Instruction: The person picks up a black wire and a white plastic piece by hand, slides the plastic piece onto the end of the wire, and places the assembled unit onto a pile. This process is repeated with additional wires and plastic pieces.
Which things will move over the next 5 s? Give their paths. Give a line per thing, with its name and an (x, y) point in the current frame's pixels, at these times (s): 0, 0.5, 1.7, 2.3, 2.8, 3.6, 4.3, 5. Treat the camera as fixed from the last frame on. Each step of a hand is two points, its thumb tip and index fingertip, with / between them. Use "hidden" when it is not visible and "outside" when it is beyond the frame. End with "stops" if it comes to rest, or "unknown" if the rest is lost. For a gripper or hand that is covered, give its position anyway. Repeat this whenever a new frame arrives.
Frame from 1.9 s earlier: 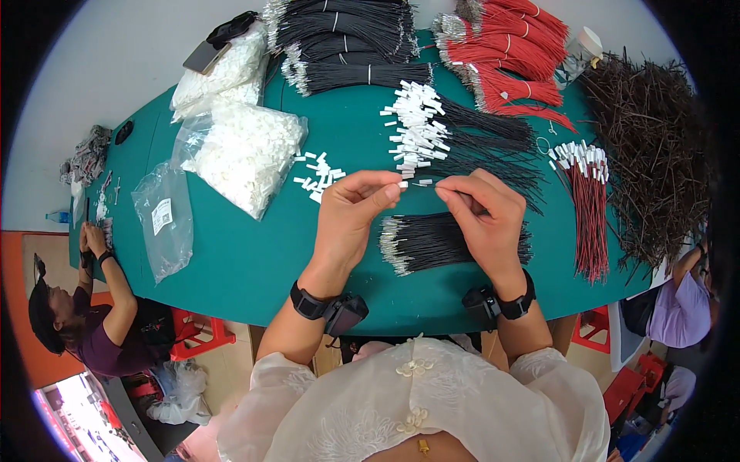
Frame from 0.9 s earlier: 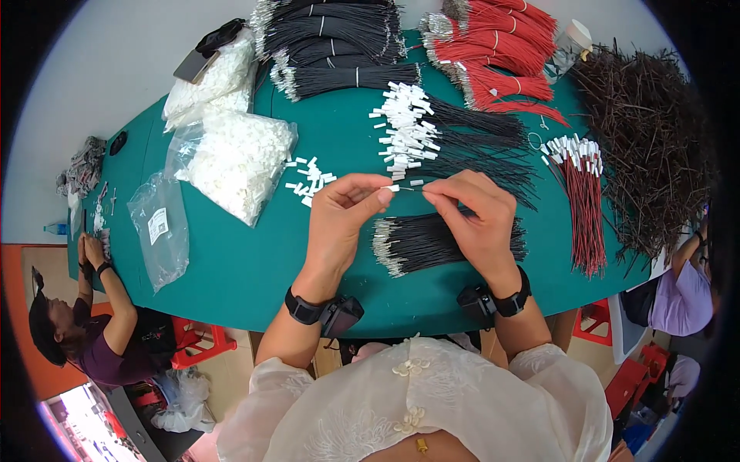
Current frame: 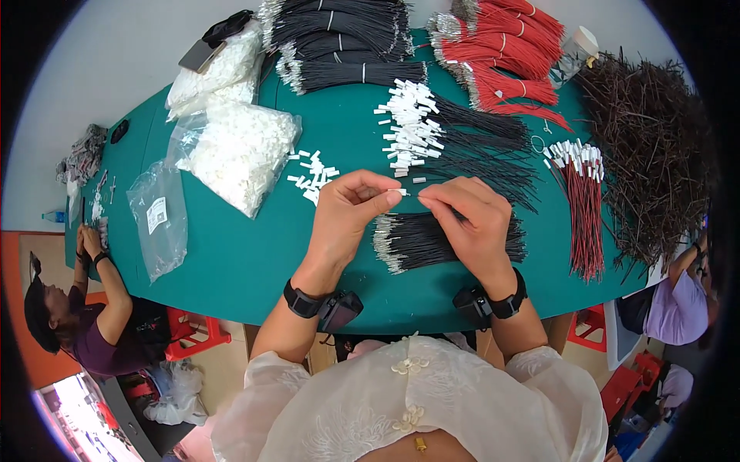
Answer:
white plastic connector sleeve: hidden hidden hidden (350, 164) (369, 178) (389, 183) stops
black wire with metal terminal: hidden hidden hidden (442, 222) (448, 201) (450, 195) stops
left hand: (396, 196)/(395, 185) (396, 194)/(396, 187) (332, 172)/(324, 157) (353, 173)/(348, 167) (370, 181)/(368, 175) (380, 182)/(385, 173) (384, 187)/(389, 177) (385, 186)/(384, 172)
right hand: (430, 201)/(429, 194) (428, 199)/(426, 190) (439, 193)/(441, 178) (422, 227)/(422, 219) (427, 204)/(425, 197) (427, 191)/(428, 184) stops

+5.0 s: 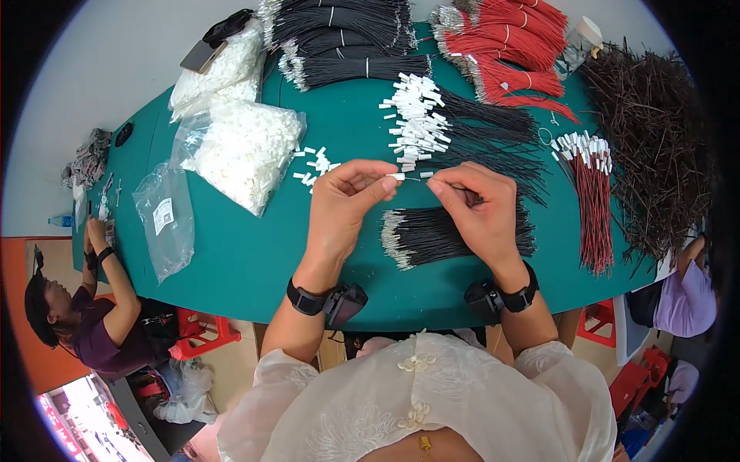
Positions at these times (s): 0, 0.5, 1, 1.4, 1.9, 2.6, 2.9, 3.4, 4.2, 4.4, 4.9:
white plastic connector sleeve: (397, 177) (400, 182) (408, 190) (410, 190) (408, 188) (410, 188) (412, 188) (409, 189) (408, 190) (409, 190) (389, 176)
black wire with metal terminal: (458, 189) (457, 196) (455, 199) (457, 197) (452, 198) (456, 197) (457, 196) (453, 202) (452, 203) (452, 204) (467, 194)
left hand: (392, 181)/(391, 167) (397, 185)/(396, 173) (402, 193)/(401, 183) (405, 193)/(403, 184) (403, 192)/(401, 183) (405, 190)/(405, 184) (407, 192)/(408, 185) (402, 185)/(408, 185) (401, 183)/(405, 188) (402, 185)/(406, 189) (381, 172)/(388, 174)
right hand: (434, 186)/(436, 180) (434, 191)/(436, 184) (432, 193)/(431, 187) (432, 193)/(431, 186) (429, 191)/(428, 185) (430, 191)/(430, 184) (433, 190)/(433, 183) (429, 194)/(428, 189) (425, 198)/(421, 192) (427, 197)/(422, 190) (440, 190)/(436, 185)

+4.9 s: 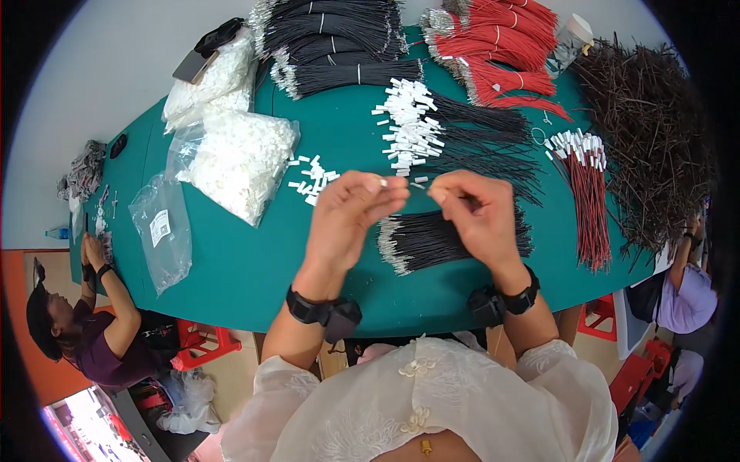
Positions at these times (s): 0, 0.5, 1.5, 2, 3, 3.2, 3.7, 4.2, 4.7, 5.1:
white plastic connector sleeve: (384, 182) (396, 190) (403, 197) (408, 199) (400, 191) hidden hidden hidden hidden hidden
black wire with metal terminal: (462, 198) (451, 204) (450, 206) (448, 210) (459, 194) hidden hidden hidden hidden hidden
white plastic connector sleeve: hidden hidden hidden hidden hidden hidden hidden (363, 174) (384, 176) (393, 184)
black wire with metal terminal: hidden hidden hidden hidden hidden hidden hidden (439, 219) (466, 196) (458, 192)
left hand: (376, 179)/(383, 180) (384, 184)/(391, 186) (392, 190)/(397, 191) (400, 194)/(406, 197) (389, 183)/(390, 186) (343, 171)/(337, 164) (351, 204)/(346, 192) (366, 182)/(364, 171) (383, 180)/(392, 166) (388, 187)/(398, 169)
right hand: (435, 195)/(432, 190) (424, 200)/(425, 193) (423, 200)/(423, 194) (422, 198)/(418, 191) (441, 191)/(439, 184) (463, 158)/(465, 151) (419, 229)/(423, 221) (414, 224)/(414, 219) (438, 191)/(439, 183) (433, 190)/(433, 182)

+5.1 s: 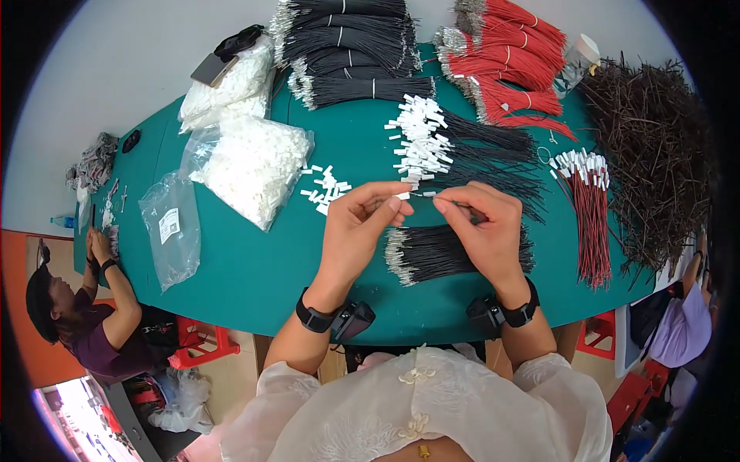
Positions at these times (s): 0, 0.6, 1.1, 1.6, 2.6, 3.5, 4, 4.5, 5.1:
white plastic connector sleeve: (402, 196) (387, 196) (381, 195) (397, 192) (406, 201) (408, 202) (410, 203) (410, 204) hidden
black wire with metal terminal: (465, 207) (463, 214) (465, 208) (463, 206) (460, 212) (456, 211) (454, 214) (451, 214) hidden
left hand: (398, 199)/(408, 182) (399, 196)/(403, 184) (393, 198)/(395, 184) (389, 188)/(398, 183) (393, 195)/(403, 195) (399, 196)/(408, 198) (402, 197)/(407, 201) (402, 197)/(407, 198) (359, 216)/(360, 208)
right hand: (440, 203)/(441, 196) (440, 208)/(440, 201) (443, 206)/(443, 196) (440, 203)/(442, 196) (437, 206)/(439, 203) (432, 202)/(433, 200) (429, 208)/(428, 204) (428, 210)/(426, 203) (431, 241)/(431, 231)

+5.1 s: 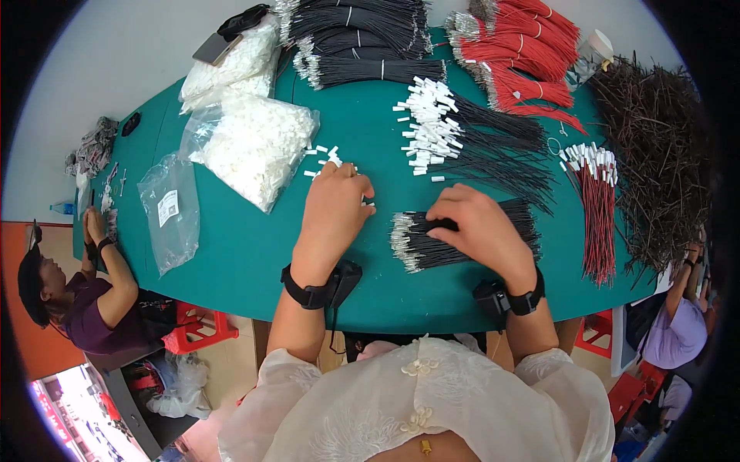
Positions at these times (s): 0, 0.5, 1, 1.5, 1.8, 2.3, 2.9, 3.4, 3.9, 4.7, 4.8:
white plastic connector sleeve: hidden (396, 168) (399, 176) (404, 176) (410, 179) (404, 177) (411, 175) (412, 177) (407, 175) (413, 184) (413, 184)
left hand: (364, 201)/(366, 192) (392, 170)/(399, 161) (400, 174)/(404, 158) (399, 174)/(405, 165) (402, 177)/(406, 168) (398, 172)/(405, 163) (406, 180)/(409, 163) (405, 182)/(408, 169) (405, 181)/(405, 164) (409, 188)/(411, 175) (410, 191)/(413, 177)
right hand: (438, 229)/(439, 219) (444, 203)/(445, 203) (444, 196)/(445, 189) (446, 196)/(447, 189) stops

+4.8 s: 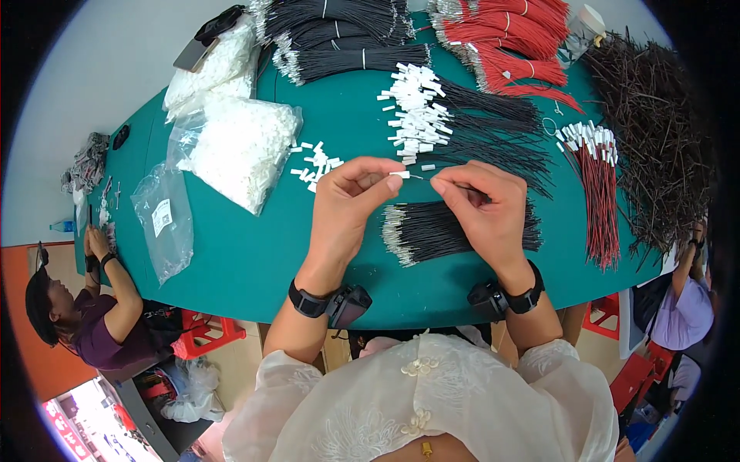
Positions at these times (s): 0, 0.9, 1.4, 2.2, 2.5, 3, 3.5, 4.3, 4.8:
white plastic connector sleeve: (400, 174) (409, 190) hidden hidden hidden hidden hidden hidden hidden
white plastic connector sleeve: hidden hidden hidden (378, 168) (385, 169) (398, 181) (402, 172) (403, 176) (405, 178)
black wire with metal terminal: hidden hidden hidden (452, 210) (455, 205) (463, 187) stops
left hand: (398, 181)/(399, 167) (410, 194)/(409, 183) (376, 168)/(370, 155) (379, 169)/(382, 167) (377, 160)/(392, 158) (389, 169)/(409, 171) (397, 174)/(401, 160) (398, 180)/(400, 166) (399, 179)/(401, 168)
right hand: (438, 183)/(441, 176) (432, 192)/(432, 185) (476, 154)/(476, 142) (432, 209)/(435, 205) (430, 209)/(433, 207) (439, 187)/(440, 176) stops

